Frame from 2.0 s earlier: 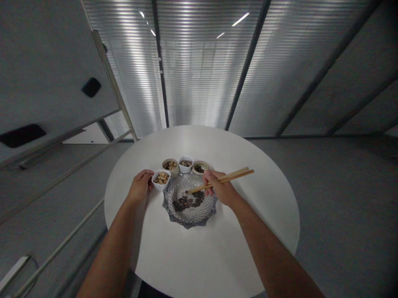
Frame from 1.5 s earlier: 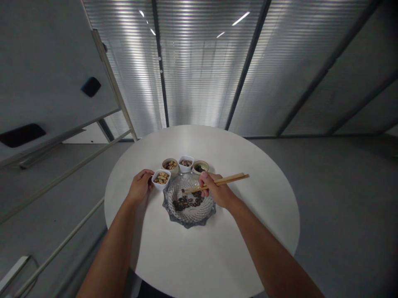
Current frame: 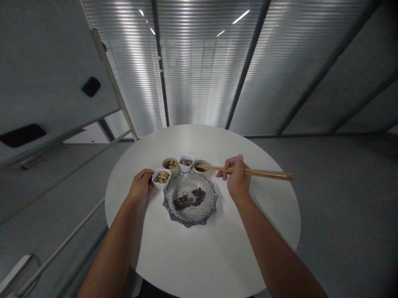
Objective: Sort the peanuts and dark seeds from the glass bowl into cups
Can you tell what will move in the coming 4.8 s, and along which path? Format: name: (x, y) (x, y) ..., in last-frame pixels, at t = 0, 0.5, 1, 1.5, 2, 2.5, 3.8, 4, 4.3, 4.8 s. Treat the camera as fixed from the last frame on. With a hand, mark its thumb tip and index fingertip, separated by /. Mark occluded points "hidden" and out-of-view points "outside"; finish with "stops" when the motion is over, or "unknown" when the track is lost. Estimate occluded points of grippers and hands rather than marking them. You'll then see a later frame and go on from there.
pair of wooden chopsticks: (246, 171) (242, 173) (221, 180) (213, 184) (214, 185) (213, 186) (224, 179) (217, 184) (210, 188) (210, 189)
right hand: (241, 154)/(226, 168) (227, 157)/(221, 173) (203, 173)/(205, 186) (199, 176)/(199, 190) (200, 174)/(198, 190) (198, 176)/(198, 191) (206, 169)/(206, 184) (200, 174)/(201, 188) (195, 179)/(197, 191) (191, 181)/(198, 193)

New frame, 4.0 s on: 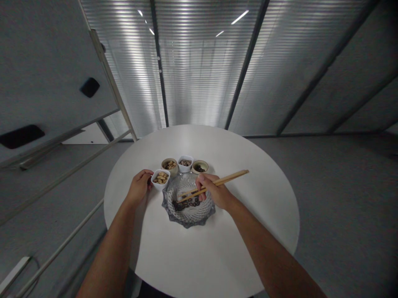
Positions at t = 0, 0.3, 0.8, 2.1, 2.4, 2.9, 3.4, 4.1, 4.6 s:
pair of wooden chopsticks: (215, 185) (208, 189) (208, 190) (240, 175) (246, 173) (223, 180) (218, 183) (229, 178) (227, 178)
right hand: (198, 175)/(199, 189) (193, 180)/(195, 192) (189, 182)/(196, 194) (226, 158)/(219, 172) (231, 156)/(226, 169) (204, 173)/(208, 186) (198, 178)/(204, 190) (213, 165)/(210, 181) (212, 166)/(210, 181)

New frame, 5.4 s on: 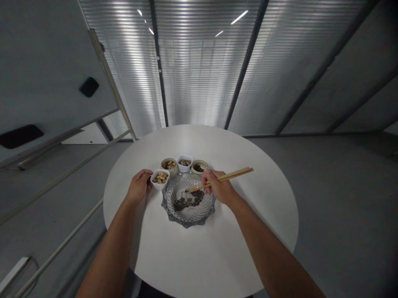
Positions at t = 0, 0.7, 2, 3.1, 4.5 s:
pair of wooden chopsticks: (220, 180) (244, 174) (223, 179) (238, 174) (222, 182)
right hand: (205, 168)/(204, 184) (229, 157)/(222, 169) (203, 174)/(210, 186) (221, 159)/(218, 174) (205, 172)/(207, 187)

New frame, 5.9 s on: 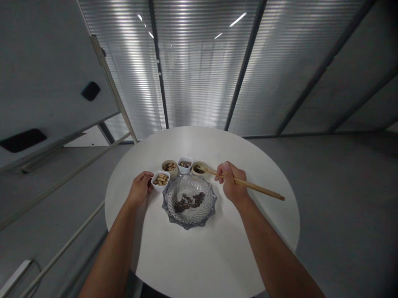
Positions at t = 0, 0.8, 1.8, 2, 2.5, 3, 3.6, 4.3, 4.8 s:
pair of wooden chopsticks: (243, 183) (222, 183) (230, 181) (240, 182) (241, 179) (218, 185) (217, 189) (240, 184) (227, 184)
right hand: (224, 165)/(218, 177) (204, 175)/(206, 189) (212, 170)/(209, 186) (224, 166)/(216, 180) (222, 163)/(217, 178) (202, 175)/(203, 191) (197, 179)/(201, 193) (220, 167)/(216, 178) (208, 173)/(207, 187)

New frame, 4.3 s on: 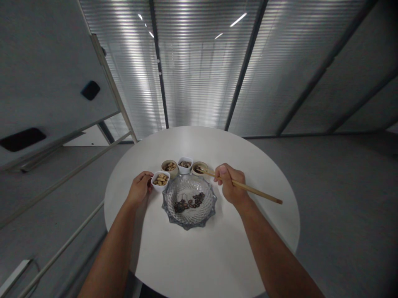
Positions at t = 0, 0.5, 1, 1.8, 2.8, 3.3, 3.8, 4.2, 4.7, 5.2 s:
pair of wooden chopsticks: (241, 185) (228, 185) (218, 188) (214, 190) (242, 181) (239, 180) (213, 189) (214, 188) (222, 181) (254, 173)
right hand: (221, 167)/(216, 179) (209, 174)/(208, 188) (199, 180)/(202, 196) (197, 181)/(201, 195) (230, 164)/(217, 177) (223, 163)/(216, 177) (199, 179)/(201, 195) (199, 178)/(200, 195) (211, 167)/(206, 186) (251, 155)/(232, 168)

